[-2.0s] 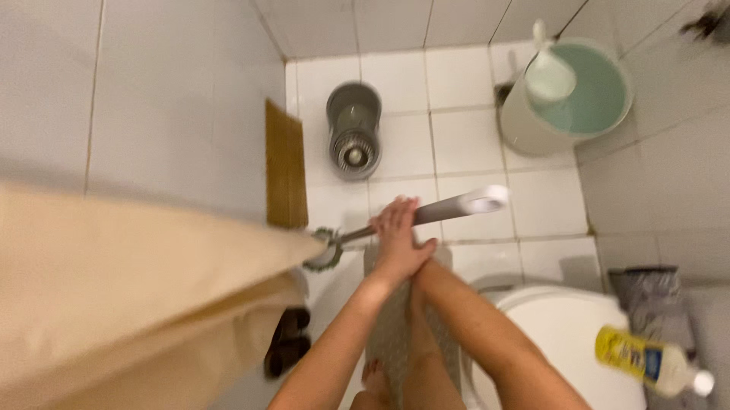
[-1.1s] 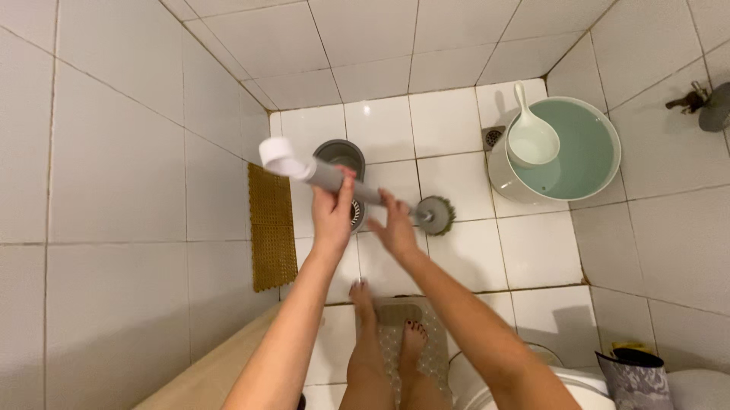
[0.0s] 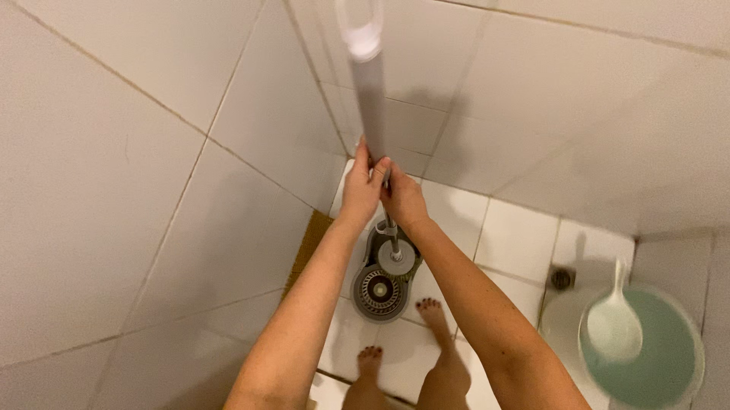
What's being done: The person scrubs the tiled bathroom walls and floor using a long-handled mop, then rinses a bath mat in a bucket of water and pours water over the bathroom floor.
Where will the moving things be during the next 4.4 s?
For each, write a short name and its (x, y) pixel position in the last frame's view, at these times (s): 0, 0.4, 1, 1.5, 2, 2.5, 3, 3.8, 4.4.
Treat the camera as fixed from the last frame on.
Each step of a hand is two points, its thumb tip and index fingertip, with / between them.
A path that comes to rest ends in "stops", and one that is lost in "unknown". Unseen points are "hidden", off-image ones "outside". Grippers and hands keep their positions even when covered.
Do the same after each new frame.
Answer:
grey long-handled spin mop: (384, 184) (261, 208) (292, 124) (341, 115) (341, 115) hidden hidden hidden hidden
beige rubber bath mat: (403, 395) (403, 395) (403, 395) (403, 395) (403, 395) (425, 409) outside outside outside
left hand: (387, 156)/(369, 127) (239, 231)/(217, 232) (273, 166)/(258, 167) (349, 346)/(347, 345) (403, 393)/(399, 397) (399, 376)/(395, 379) (410, 385)/(407, 387) (450, 375)/(449, 388) (440, 383)/(437, 389)
right hand: (379, 185)/(386, 168) (248, 211)/(245, 200) (285, 124)/(291, 92) (356, 322)/(350, 322) (382, 341)/(370, 336) (381, 335)/(361, 324) (398, 360)/(397, 357) (404, 379)/(390, 366) (395, 344)/(393, 334)

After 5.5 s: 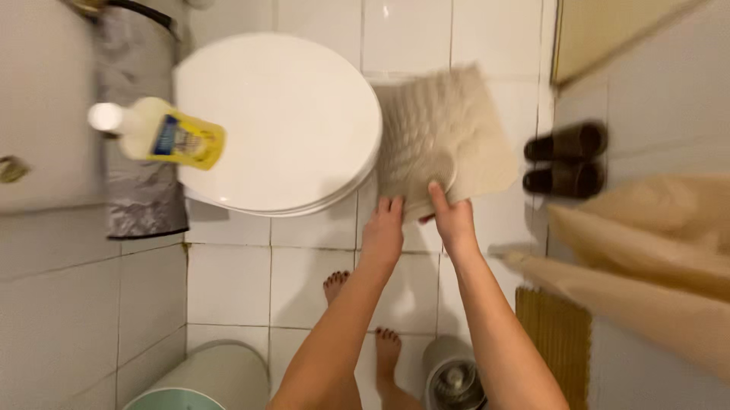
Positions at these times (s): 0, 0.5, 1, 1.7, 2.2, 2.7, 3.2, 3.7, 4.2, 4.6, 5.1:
beige rubber bath mat: (439, 139) (342, 267) (166, 393) (130, 360) (156, 367) (157, 381) (180, 363) (189, 326) (209, 328) (230, 353) (220, 354)
pale green plastic water dipper: hidden outside outside outside outside outside outside outside (174, 402) (140, 384) (139, 343)
left hand: (394, 215)/(400, 194) (289, 289)/(296, 268) (163, 359)/(169, 354) (65, 376)/(68, 362) outside/(127, 393) outside/(149, 398) (172, 389)/(168, 382) (187, 355)/(190, 339) (224, 330)/(231, 324) (206, 336)/(208, 328) (184, 353)/(196, 335)
right hand: (436, 180)/(432, 180) (340, 273)/(310, 292) outside (234, 397)/(250, 401) outside outside outside outside/(300, 409) (259, 395)/(275, 394) (217, 382)/(245, 369) (227, 367)/(225, 327)

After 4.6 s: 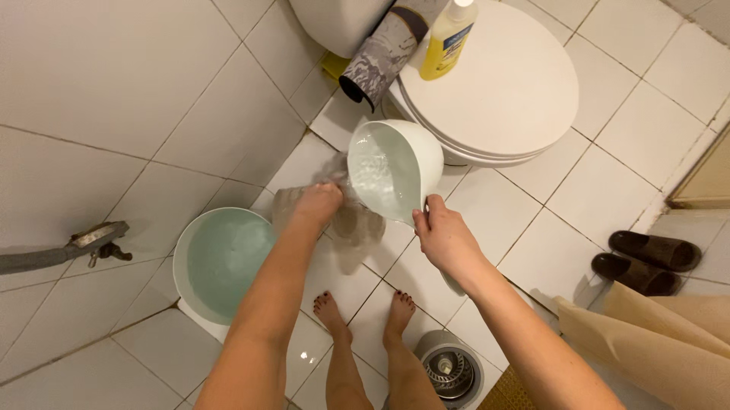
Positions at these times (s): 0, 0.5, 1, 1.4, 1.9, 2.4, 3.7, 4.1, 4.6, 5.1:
beige rubber bath mat: (346, 219) (349, 212) (353, 197) (295, 178) (260, 167) (266, 159) (387, 199) (432, 202) (416, 177) (401, 202)
pale green plastic water dipper: (395, 172) (392, 148) (327, 130) (379, 201) (228, 267) (249, 266) stops
left hand: (329, 196)/(329, 192) (315, 195)/(330, 189) (305, 189)/(317, 181) (243, 159)/(265, 138) (213, 138)/(237, 121) (186, 131)/(216, 116) (398, 200)/(413, 197) (386, 188)/(405, 185) (351, 179)/(360, 163) (384, 195)/(386, 199)
right hand: (415, 211)/(425, 218) (418, 208)/(429, 182) (383, 201)/(387, 175) (372, 242)/(381, 239) (243, 302)/(255, 298) (338, 155)/(355, 145) (434, 236)/(446, 214) (433, 231)/(487, 215) (469, 182)/(471, 178) (426, 178)/(436, 169)

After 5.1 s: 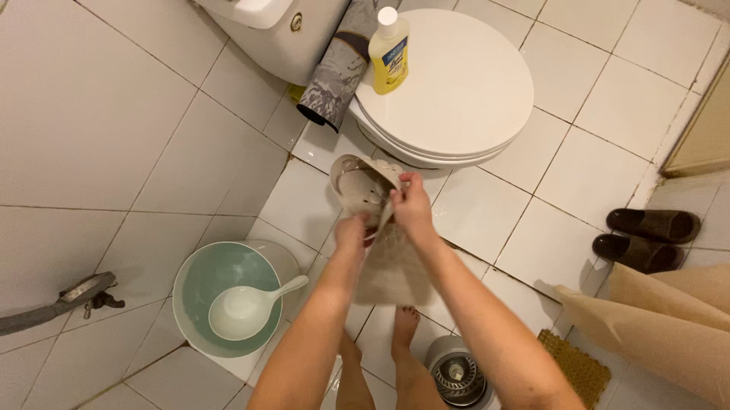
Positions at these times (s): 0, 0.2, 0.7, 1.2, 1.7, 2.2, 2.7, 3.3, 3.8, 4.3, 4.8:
beige rubber bath mat: (376, 216) (366, 192) (340, 213) (323, 205) (293, 185) (269, 180) (269, 187) stops
pale green plastic water dipper: (242, 312) (242, 312) (242, 312) (242, 312) (242, 312) (242, 312) (242, 312) (247, 269) (247, 249) (431, 168) (514, 167)
left hand: (360, 211)/(363, 215) (358, 210)/(368, 214) (351, 240)/(360, 242) (295, 246)/(279, 225) (258, 237)/(247, 225) (261, 244)/(252, 234) (241, 251)/(240, 244) (241, 277)/(237, 269) (251, 255)/(254, 239) (401, 196)/(378, 181) (464, 189)/(445, 161)
right hand: (394, 191)/(402, 180) (379, 199)/(388, 192) (348, 224)/(367, 217) (311, 217)/(309, 204) (266, 217)/(263, 205) (273, 209)/(240, 205) (276, 301)/(274, 282) (278, 283)/(285, 278) (294, 263)/(299, 255) (442, 201)/(445, 201) (493, 213)/(492, 207)

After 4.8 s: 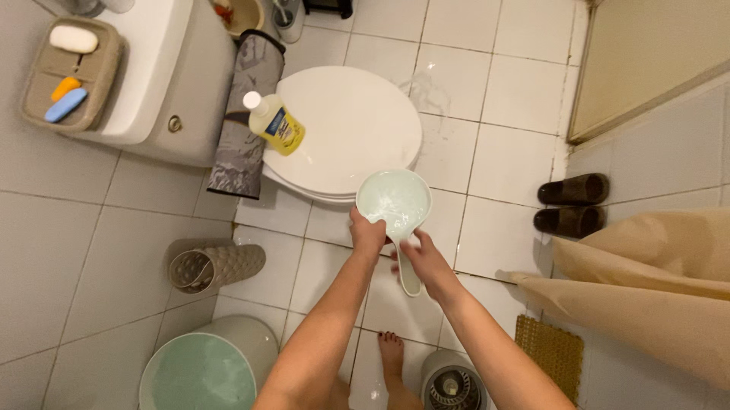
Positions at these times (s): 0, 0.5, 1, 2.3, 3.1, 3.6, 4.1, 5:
pale green plastic water dipper: (394, 205) (479, 151) (496, 93) (324, 286) (183, 374) hidden hidden hidden
left hand: (381, 222)/(359, 201) (413, 199)/(405, 187) (394, 189)/(387, 177) (314, 266)/(312, 263) (270, 295)/(271, 293) outside/(478, 404) outside outside
right hand: (405, 241)/(407, 233) (476, 205)/(487, 189) (490, 137)/(501, 120) (327, 314)/(323, 310) (295, 310)/(292, 309) outside outside outside

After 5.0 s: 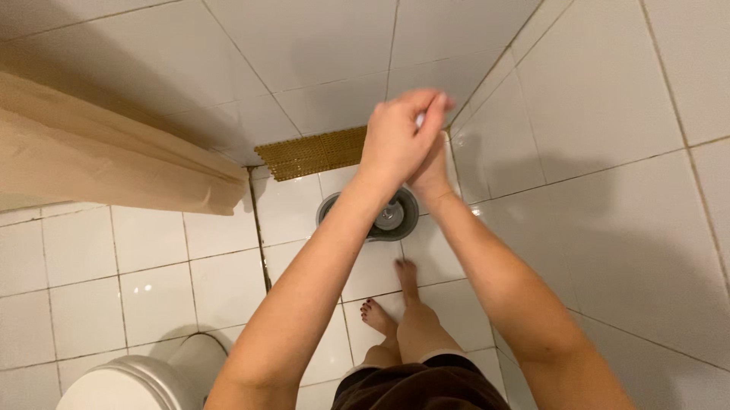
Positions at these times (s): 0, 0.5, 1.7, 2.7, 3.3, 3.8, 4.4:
grey long-handled spin mop: (408, 165) (403, 177) (390, 209) (399, 193) (408, 191) (406, 198) (395, 187)
left hand: (443, 105)/(445, 103) (417, 141)/(431, 128) (407, 203)/(414, 185) (427, 173)/(434, 149) (442, 179)/(451, 160) (436, 189)/(444, 170) (469, 181)/(454, 189)
right hand: (388, 134)/(401, 119) (385, 172)/(394, 165) (382, 218)/(384, 219) (388, 202)/(392, 188) (400, 199)/(401, 174) (399, 217)/(400, 203) (392, 207)/(399, 196)

